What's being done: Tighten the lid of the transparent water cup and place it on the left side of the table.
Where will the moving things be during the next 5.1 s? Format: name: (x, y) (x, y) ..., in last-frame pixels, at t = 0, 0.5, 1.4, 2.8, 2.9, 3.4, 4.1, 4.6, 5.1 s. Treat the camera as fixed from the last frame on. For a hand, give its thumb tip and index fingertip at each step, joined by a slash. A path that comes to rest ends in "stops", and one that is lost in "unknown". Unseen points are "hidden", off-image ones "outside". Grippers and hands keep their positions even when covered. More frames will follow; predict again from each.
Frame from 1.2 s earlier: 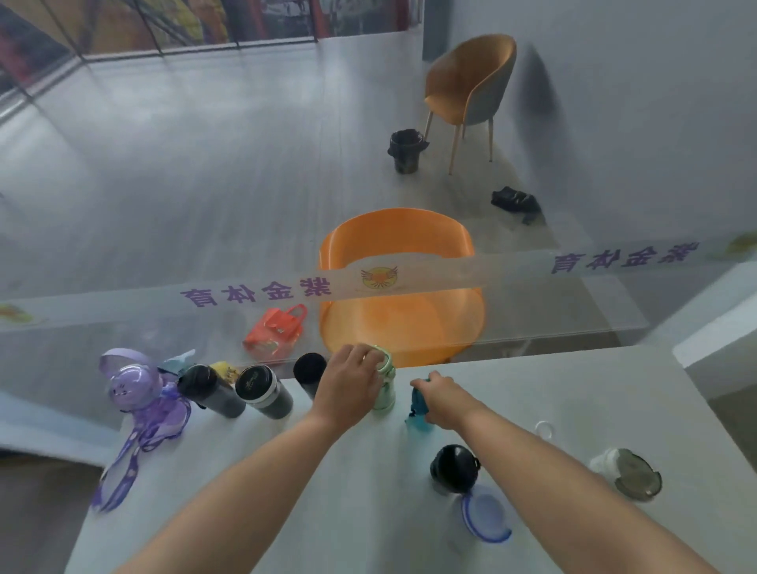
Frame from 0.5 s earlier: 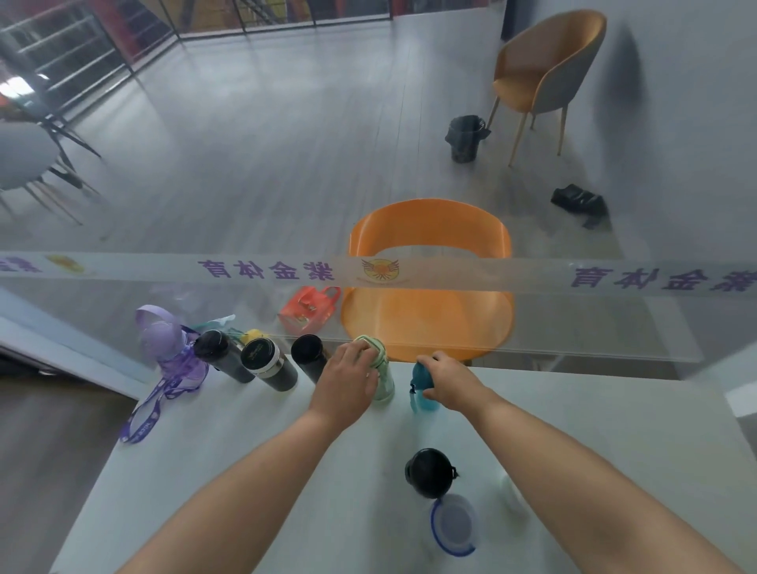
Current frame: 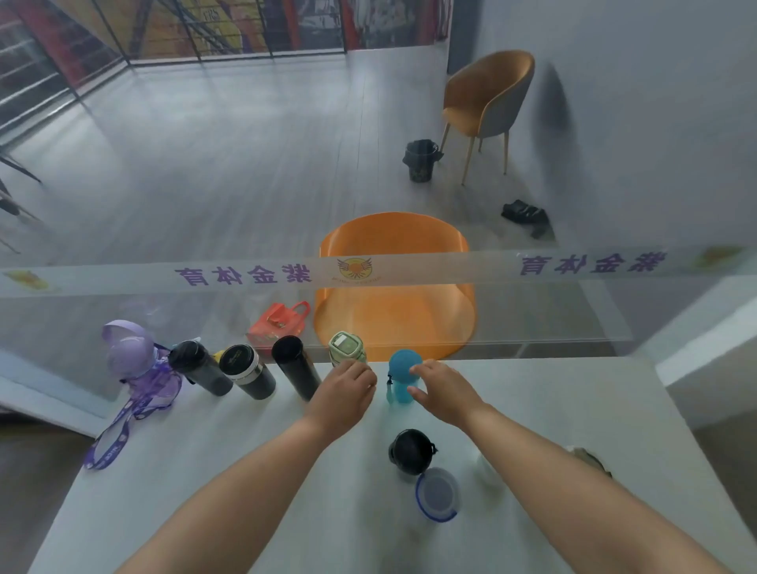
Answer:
dark bottle with black flip lid: (412, 453) (402, 460) (447, 372) (454, 374) (454, 374) (454, 374) (468, 375) (473, 374) (472, 366)
pale bottle with blue-rimmed lid: (436, 495) (436, 495) (436, 495) (434, 469) (445, 444) (506, 374) (502, 373) (501, 375) (508, 371)
left hand: (370, 385)/(368, 386) (366, 413)/(374, 405) (403, 383)/(407, 371) (411, 430)/(418, 413) (417, 413)/(421, 398) (467, 369)/(467, 338) (471, 373)/(472, 344) (475, 376)/(477, 347) (485, 381)/(485, 351)
right hand: (410, 386)/(412, 369) (404, 473)/(395, 433) (451, 378)/(443, 346) (434, 496)/(429, 442) (445, 459)/(443, 411) (517, 373)/(510, 342) (518, 378)/(506, 345) (517, 381)/(504, 346) (518, 379)/(520, 342)

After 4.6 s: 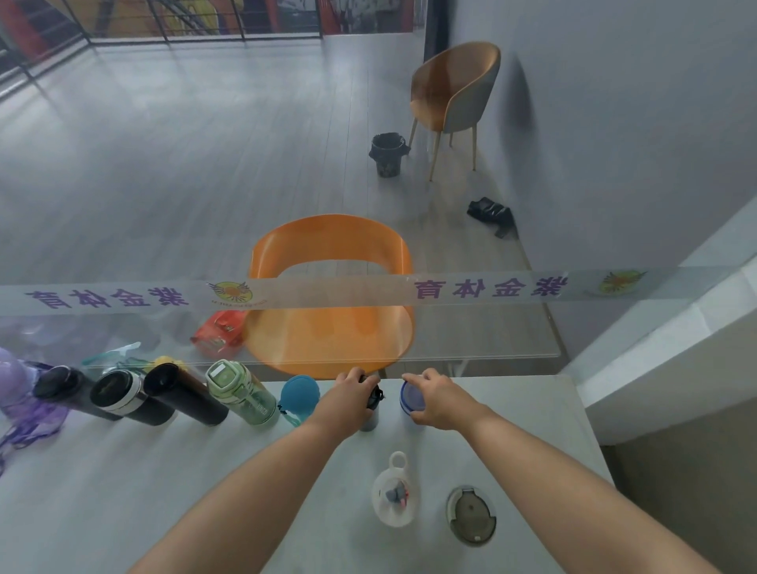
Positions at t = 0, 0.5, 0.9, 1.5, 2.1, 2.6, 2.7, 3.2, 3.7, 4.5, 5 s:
white bottle with loop cap: (395, 495) (395, 495) (395, 495) (392, 496) (396, 476) (462, 438) (472, 431) (476, 401) (472, 402) stops
white cup with grey lid: (471, 515) (471, 515) (471, 515) (471, 515) (471, 515) (471, 515) (471, 515) (471, 515) (471, 515) (462, 509) (505, 475)
left hand: (370, 408)/(376, 376) (373, 417)/(378, 383) (358, 454)/(361, 441) (366, 431)/(368, 419) (384, 427)/(385, 412) (430, 410)/(434, 392) (429, 411)/(432, 395) (422, 423)/(428, 401) (421, 427)/(428, 398) (432, 449)/(442, 434) (466, 440)/(474, 429)
right hand: (412, 414)/(407, 374) (409, 415)/(418, 372) (382, 510)/(381, 457) (394, 490)/(393, 469) (401, 497)/(402, 456) (455, 460)/(465, 422) (468, 449)/(477, 413) (474, 425)/(477, 390) (473, 424)/(472, 388) (445, 542)/(452, 470) (510, 505)/(500, 452)

